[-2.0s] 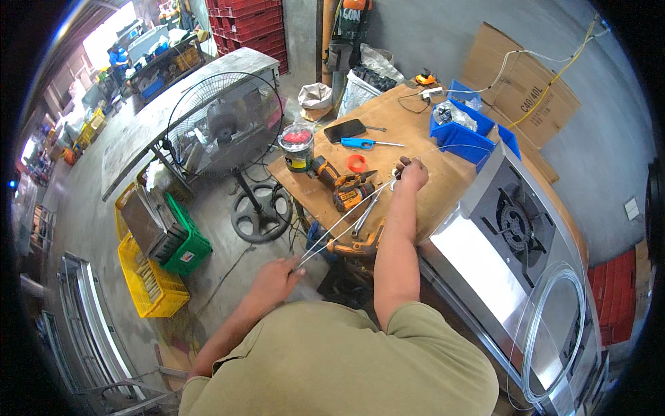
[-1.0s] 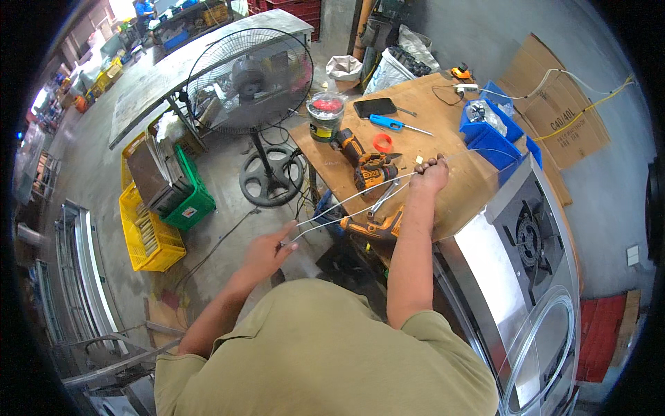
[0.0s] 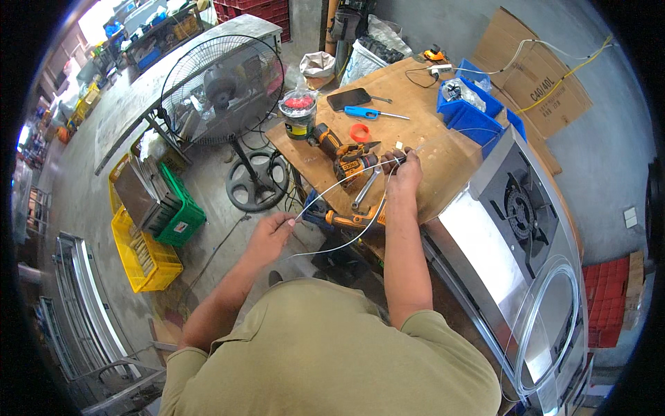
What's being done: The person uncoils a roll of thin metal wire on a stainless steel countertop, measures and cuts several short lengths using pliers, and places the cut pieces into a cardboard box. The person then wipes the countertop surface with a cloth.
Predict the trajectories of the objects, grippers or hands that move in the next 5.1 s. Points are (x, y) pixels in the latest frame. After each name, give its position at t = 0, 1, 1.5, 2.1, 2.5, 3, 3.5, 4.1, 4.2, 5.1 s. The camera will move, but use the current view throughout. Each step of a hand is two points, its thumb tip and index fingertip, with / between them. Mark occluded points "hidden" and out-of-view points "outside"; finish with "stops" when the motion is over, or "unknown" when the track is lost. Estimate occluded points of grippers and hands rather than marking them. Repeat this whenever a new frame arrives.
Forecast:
folded length of thin wire: (343, 185) (345, 188) (327, 198) (327, 205) (356, 207) (354, 213) (353, 213) (340, 207) (347, 201) (458, 246)
left hand: (294, 222)/(300, 224) (299, 229)/(304, 226) (259, 223)/(276, 236) (255, 219)/(264, 238) (307, 221)/(321, 251) (306, 224)/(300, 260) (304, 234)/(293, 260) (284, 227)/(287, 234) (293, 230)/(295, 234) (376, 249)/(364, 248)
right hand: (414, 152)/(405, 149) (412, 151)/(404, 149) (427, 137)/(424, 139) (433, 146)/(430, 145) (431, 154)/(429, 153) (436, 163)/(434, 158) (436, 160)/(436, 155) (442, 163)/(438, 157) (451, 141)/(447, 136) (585, 236)/(582, 215)

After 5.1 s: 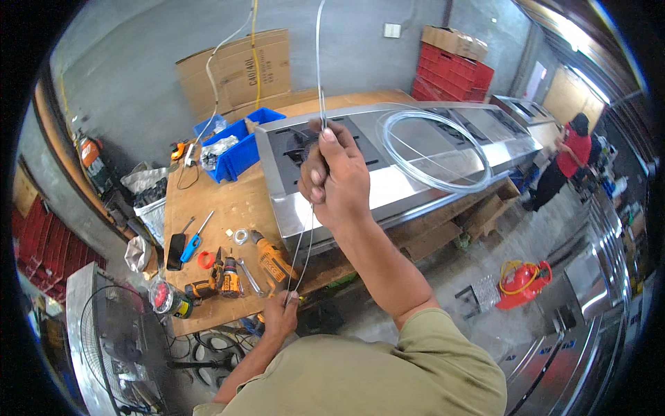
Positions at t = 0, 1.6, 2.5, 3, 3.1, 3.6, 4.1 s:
folded length of thin wire: (306, 234) (488, 295) (481, 276) (482, 267) (487, 259) (493, 250) (506, 259)
left hand: (296, 294)/(294, 303) (484, 296)/(474, 296) (480, 281)/(474, 278) (477, 270)/(472, 264) (486, 264)/(480, 258) (495, 250)/(489, 263) (512, 257)/(506, 272)
right hand: (326, 129)/(310, 126) (494, 301)/(493, 297) (483, 283)/(484, 282) (487, 272)/(488, 263) (491, 265)/(490, 258) (491, 252)/(492, 246) (500, 262)/(504, 254)

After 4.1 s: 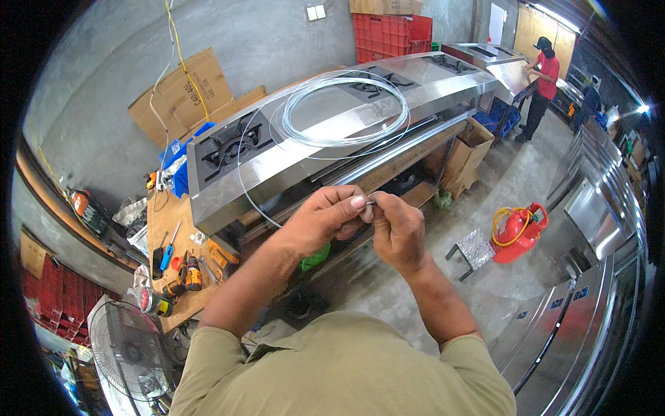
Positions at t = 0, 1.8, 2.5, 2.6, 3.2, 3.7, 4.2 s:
folded length of thin wire: (369, 202) (391, 202) (417, 168) (416, 164) (330, 142) (242, 139) (217, 131)
left hand: (361, 197)/(367, 217) (389, 213)/(383, 224) (344, 214)/(348, 197) (334, 209)/(339, 194) (271, 190)/(252, 197) (192, 155)/(173, 154) (178, 146)/(156, 150)
right hand: (371, 207)/(371, 196) (418, 161)/(407, 146) (535, 80)/(511, 95) (557, 68)/(534, 74) (441, 53)/(428, 55) (324, 102)/(317, 106) (269, 100)/(261, 102)

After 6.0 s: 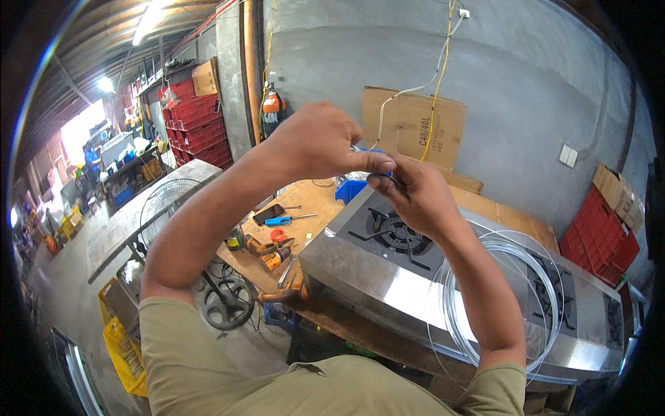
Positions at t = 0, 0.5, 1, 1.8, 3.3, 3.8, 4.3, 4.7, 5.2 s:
folded length of thin wire: (376, 161) (374, 150) (372, 139) (365, 156) (411, 165) (479, 189) (529, 193) (565, 232) (556, 238)
left hand: (389, 171)/(328, 148) (384, 123)/(343, 136) (381, 114)/(350, 123) (345, 81)/(359, 125) (339, 58)/(358, 80) (452, 172)/(458, 171) (516, 199)/(515, 195) (515, 245)/(516, 226) (488, 254)/(473, 263)
right hand: (372, 178)/(375, 166) (387, 164)/(376, 186) (384, 163)/(370, 178) (390, 191)/(375, 201) (432, 202)/(440, 211) (503, 194)/(511, 198) (590, 194)/(591, 193) (611, 225)/(614, 222) (601, 246)/(609, 242)

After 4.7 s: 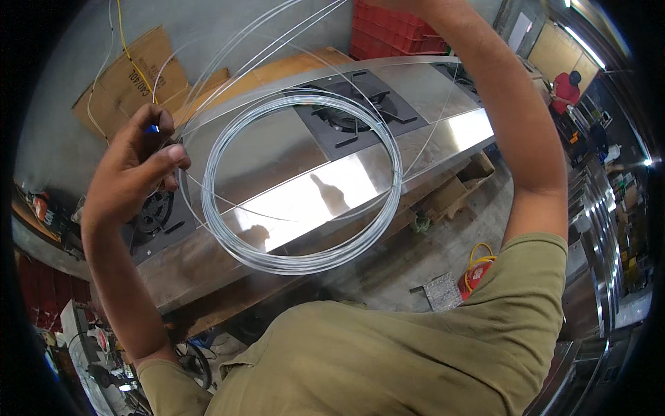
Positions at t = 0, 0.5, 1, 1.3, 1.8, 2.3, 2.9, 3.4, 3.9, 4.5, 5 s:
coil of silver wire: (301, 182) (301, 182) (301, 182) (301, 182) (301, 182) (301, 182) (306, 177) (305, 177) (311, 177) (314, 179) (318, 173)
folded length of thin wire: (260, 50) (246, 70) (236, 73) (260, 96) (276, 83) (456, 24) (499, 33) (495, 34) (491, 36) (488, 35) (533, 54)
left hand: (179, 146)/(176, 118) (178, 179)/(180, 199) (161, 213)/(151, 249) (207, 244)/(179, 282) (199, 275)/(180, 315) (416, 208)/(403, 174) (389, 197)/(378, 183) (385, 197)/(369, 196) (389, 198)/(370, 204) (406, 181)/(399, 173) (402, 190)/(403, 176)
right hand: outside (355, 17)/(371, 7) (332, 29)/(347, 20) (338, 44)/(359, 30) (374, 42)/(362, 38) outside outside unknown

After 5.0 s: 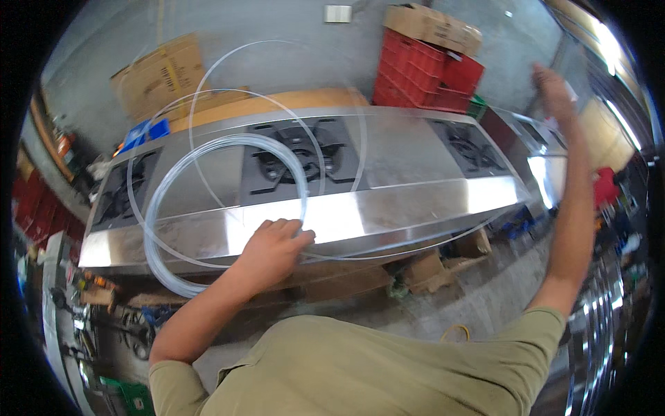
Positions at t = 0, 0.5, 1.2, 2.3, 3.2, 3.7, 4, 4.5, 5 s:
folded length of thin wire: (540, 109) (459, 134) (404, 35) (339, 34) (300, 39) outside (272, 2) (322, 81) (416, 70)
left hand: (300, 254)/(305, 240) (451, 163)/(473, 105) (390, 35)/(345, 87) (351, 26)/(324, 116) (295, 41)/(317, 137) (236, 0)/(275, 68) (260, 2)/(305, 50) outside/(354, 37) (461, 22)/(455, 36)
right hand: (530, 68)/(528, 67) (497, 143)/(503, 155) (515, 78)/(496, 96) outside outside outside outside outside unknown

